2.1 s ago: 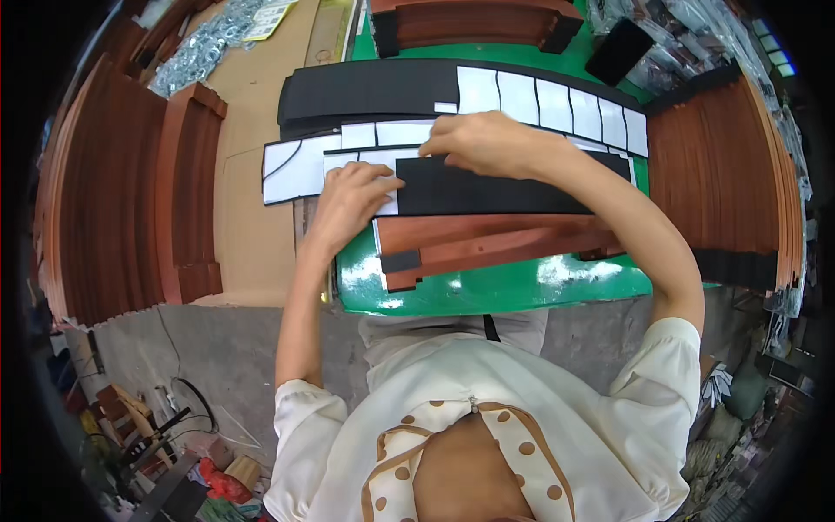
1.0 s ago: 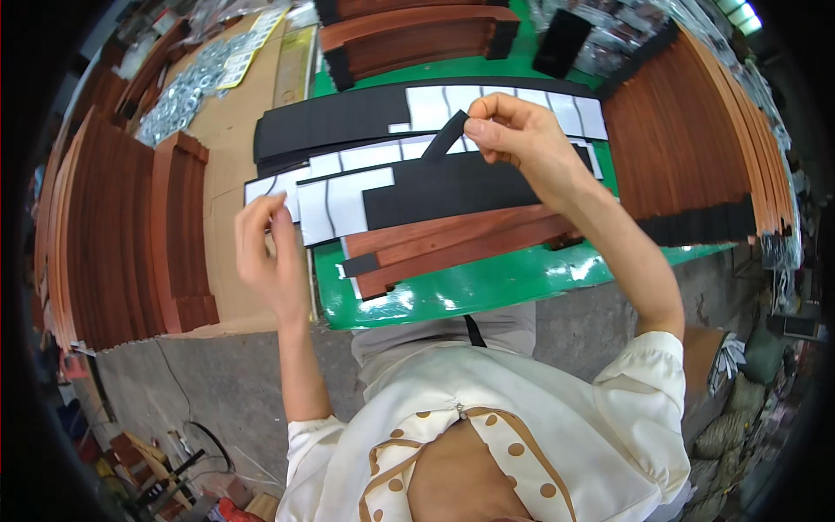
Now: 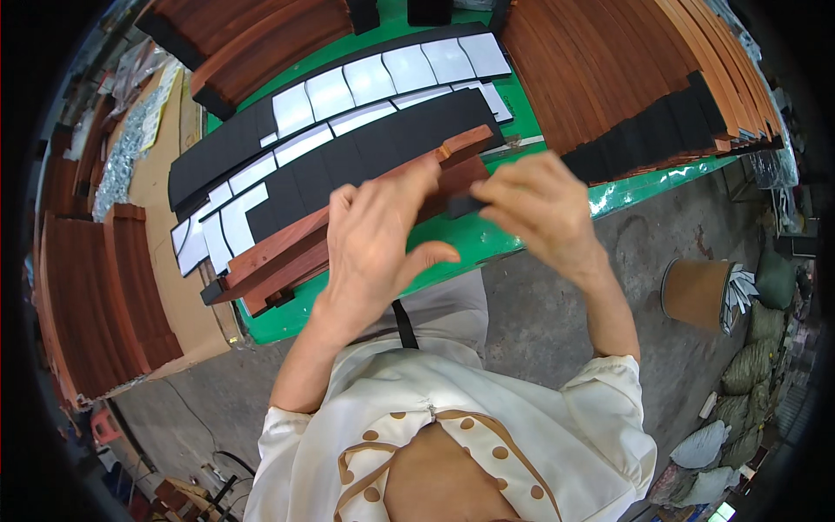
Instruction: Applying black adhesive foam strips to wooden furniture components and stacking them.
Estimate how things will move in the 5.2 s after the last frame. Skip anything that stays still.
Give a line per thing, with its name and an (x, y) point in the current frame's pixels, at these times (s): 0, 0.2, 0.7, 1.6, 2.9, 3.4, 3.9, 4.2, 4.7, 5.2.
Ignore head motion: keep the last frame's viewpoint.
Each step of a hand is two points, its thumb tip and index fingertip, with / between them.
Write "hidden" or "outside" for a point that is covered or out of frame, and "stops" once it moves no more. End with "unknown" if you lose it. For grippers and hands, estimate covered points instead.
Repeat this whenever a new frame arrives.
reddish-brown wooden panel: (324, 227) (329, 226) (335, 222) (336, 222) (341, 213) (337, 228) (365, 205) (323, 230) (338, 226) (303, 245)
long black foam strip: (463, 205) (476, 145) (457, 141) (456, 140) (467, 136) (487, 142) (498, 132) (454, 157) hidden hidden
left hand: (447, 244)/(439, 201) (446, 180)/(430, 141) (442, 163)/(433, 146) (446, 162)/(434, 141) (447, 156)/(443, 140) (461, 164)/(462, 143) (334, 288)/(328, 276) (210, 314)/(221, 295) (260, 309)/(248, 296) (151, 306)/(132, 296)
right hand: (488, 217)/(481, 192) (495, 152)/(488, 129) (477, 144)/(466, 127) (475, 146)/(465, 128) (483, 139)/(476, 124) (504, 126)/(504, 121) (522, 115)/(508, 115) (522, 128)/(505, 123) (527, 166)/(518, 142) (499, 115)/(485, 105)

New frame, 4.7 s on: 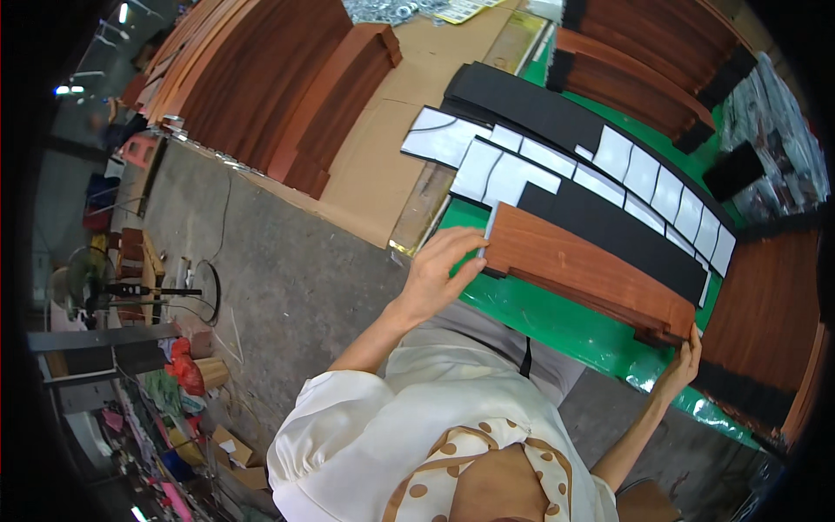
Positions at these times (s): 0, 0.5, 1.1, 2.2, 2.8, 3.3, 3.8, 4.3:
reddish-brown wooden panel: (331, 104) (331, 104) (325, 85) (615, 256) (607, 279) (585, 283) stops
left hand: (475, 261)/(480, 243) (345, 134)/(337, 108) (307, 114)/(312, 104) (598, 235)/(630, 220) (641, 312)/(650, 284) (523, 147)/(549, 136) (553, 162)/(567, 146) (549, 133)/(560, 124)
right hand: (686, 344)/(693, 324) (713, 310)/(713, 297) (693, 300)/(689, 294) (712, 307)/(711, 299) (731, 339)/(731, 334) (636, 160)/(623, 151) (587, 155)/(586, 151) (599, 148)/(594, 148)

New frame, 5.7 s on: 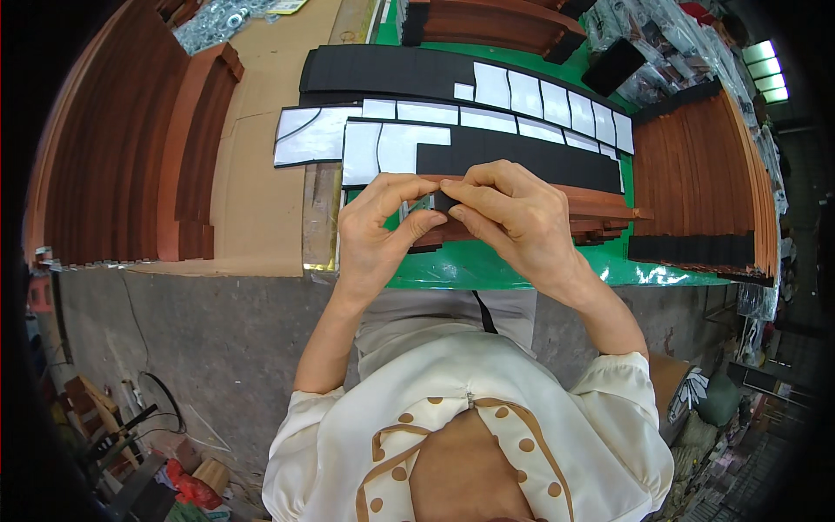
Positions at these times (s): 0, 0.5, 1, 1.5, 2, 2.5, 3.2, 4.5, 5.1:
reddish-brown wooden panel: (574, 209) (513, 202) (560, 207) (517, 203) (517, 203) (517, 203) (517, 203) (504, 203) (507, 202)
short black foam pad: (444, 201) (452, 198) (443, 202) (452, 198) (452, 198) (452, 198) (452, 198) (471, 199) (481, 197)
long black foam strip: hidden hidden hidden hidden (419, 166) (414, 160) (584, 200) (631, 209) (630, 210)
left hand: (445, 218)/(433, 186) (442, 214)/(431, 179) (418, 219)/(441, 200) (387, 194)/(408, 172) (394, 184)/(405, 160) (400, 181)/(405, 162) (553, 218)/(573, 195) (622, 217)/(623, 203) (624, 216)/(626, 202)
right hand: (461, 215)/(451, 190) (485, 214)/(487, 175) (474, 226)/(472, 197) (628, 173)/(631, 152) (493, 139)/(478, 130) (427, 151)/(413, 149) (608, 198)/(599, 193) (637, 219)/(639, 205) (635, 217)/(635, 205)

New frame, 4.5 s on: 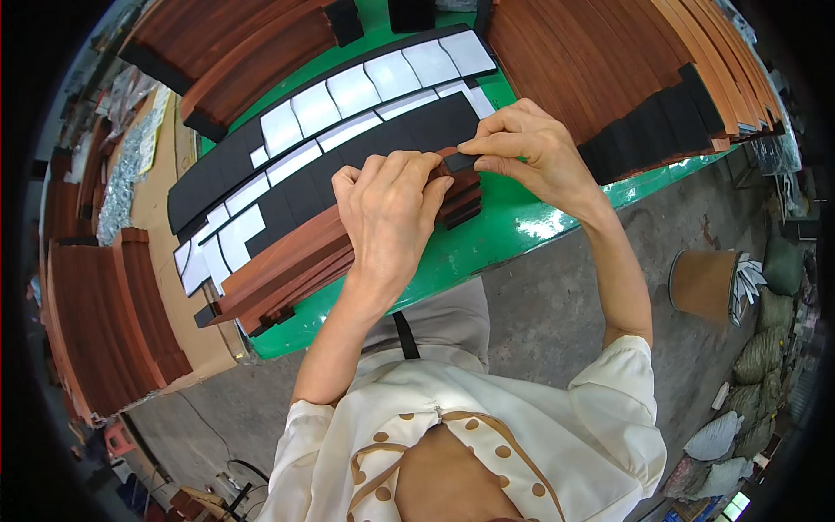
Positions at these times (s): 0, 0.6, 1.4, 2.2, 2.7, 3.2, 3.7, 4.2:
reddish-brown wooden panel: (326, 241) (328, 239) (334, 233) (343, 227) (370, 217) (358, 221) stops
reddish-brown wooden panel: (146, 307) (146, 307) (146, 307) (146, 307) (146, 307) (145, 304) (138, 253) (236, 149)
short black foam pad: (205, 316) (205, 314) (203, 315) (248, 308) hidden hidden hidden hidden
long black foam strip: (461, 161) (455, 164) (474, 149) (455, 175) hidden hidden hidden hidden
left hand: (446, 182)/(433, 165) (447, 179)/(436, 162) (447, 180)/(459, 157) (219, 330)/(225, 311) (231, 325)/(210, 311) (160, 344)/(150, 346) (157, 341)/(150, 328) (223, 309)/(205, 285)
right hand: (480, 167)/(468, 148) (475, 166)/(464, 151) (481, 148)/(477, 136) (526, 136)/(509, 132) (538, 146)/(536, 129) (524, 118)/(520, 103) (367, 150)/(346, 147) (390, 170)/(396, 94)

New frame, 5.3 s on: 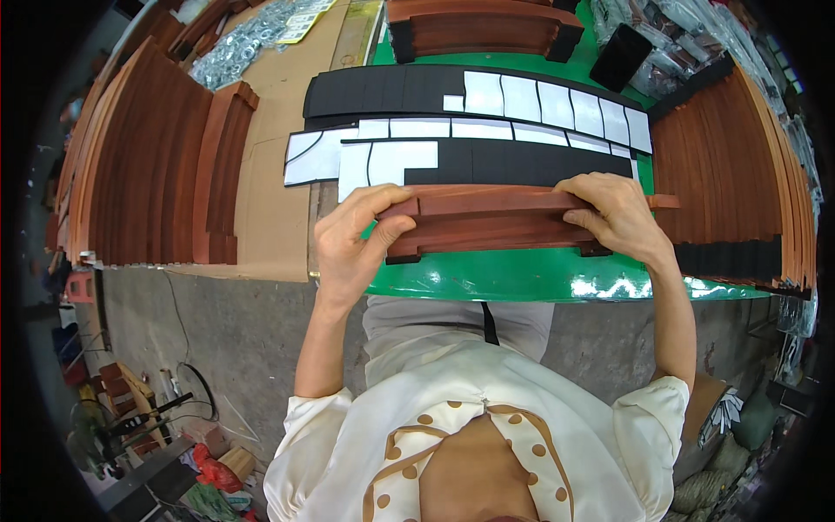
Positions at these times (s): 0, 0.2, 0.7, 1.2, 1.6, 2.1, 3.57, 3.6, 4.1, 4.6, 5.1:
reddish-brown wooden panel: (502, 205) (498, 205) (494, 206) (494, 206) (494, 206) (494, 206) (556, 203) (558, 204) (541, 203) (512, 212) (512, 212)
short black foam pad: hidden hidden hidden (456, 93) (454, 73) (428, 122) (398, 207) (402, 206) stops
left hand: (415, 220)/(402, 193) (418, 216)/(402, 179) (391, 135)/(395, 109) (437, 137)/(443, 115) (427, 107)/(428, 93) (418, 132)/(420, 113) (404, 221)/(391, 194) (402, 220)/(391, 193) (385, 218)/(390, 201) (348, 180)/(352, 163) (394, 192)/(394, 168)
right hand: (567, 217)/(563, 192) (566, 215)/(560, 191) (510, 116)/(502, 100) (469, 104)/(465, 99) (462, 73)/(461, 76) (454, 133)/(448, 112) (431, 213)/(419, 189) (432, 214)/(419, 190) (435, 225)/(417, 208) (486, 136)/(463, 115) (430, 172)/(410, 175)

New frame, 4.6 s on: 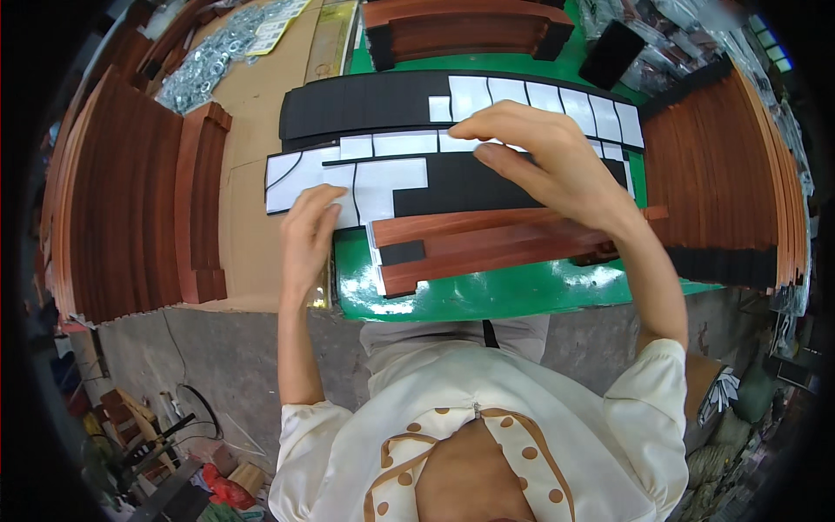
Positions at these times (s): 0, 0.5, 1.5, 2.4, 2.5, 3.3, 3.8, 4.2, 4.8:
reddish-brown wooden panel: (509, 235) (509, 235) (509, 235) (491, 221) (489, 219) stops
short black foam pad: (402, 252) (402, 252) (402, 252) (413, 254) (404, 252) (397, 251) (394, 250) (396, 250) (375, 247)
long black foam strip: (402, 202) (396, 199) (588, 273) (670, 230) (668, 222) (648, 207) stops
left hand: (332, 208)/(335, 189) (381, 212)/(379, 187) (552, 282)/(572, 277) (631, 236)/(645, 200) (629, 225)/(639, 196) unknown
right hand: (482, 162)/(455, 140) (418, 189)/(397, 193) (598, 275)/(600, 267) (661, 234)/(668, 217) (659, 225)/(663, 208) (640, 214)/(639, 193) unknown

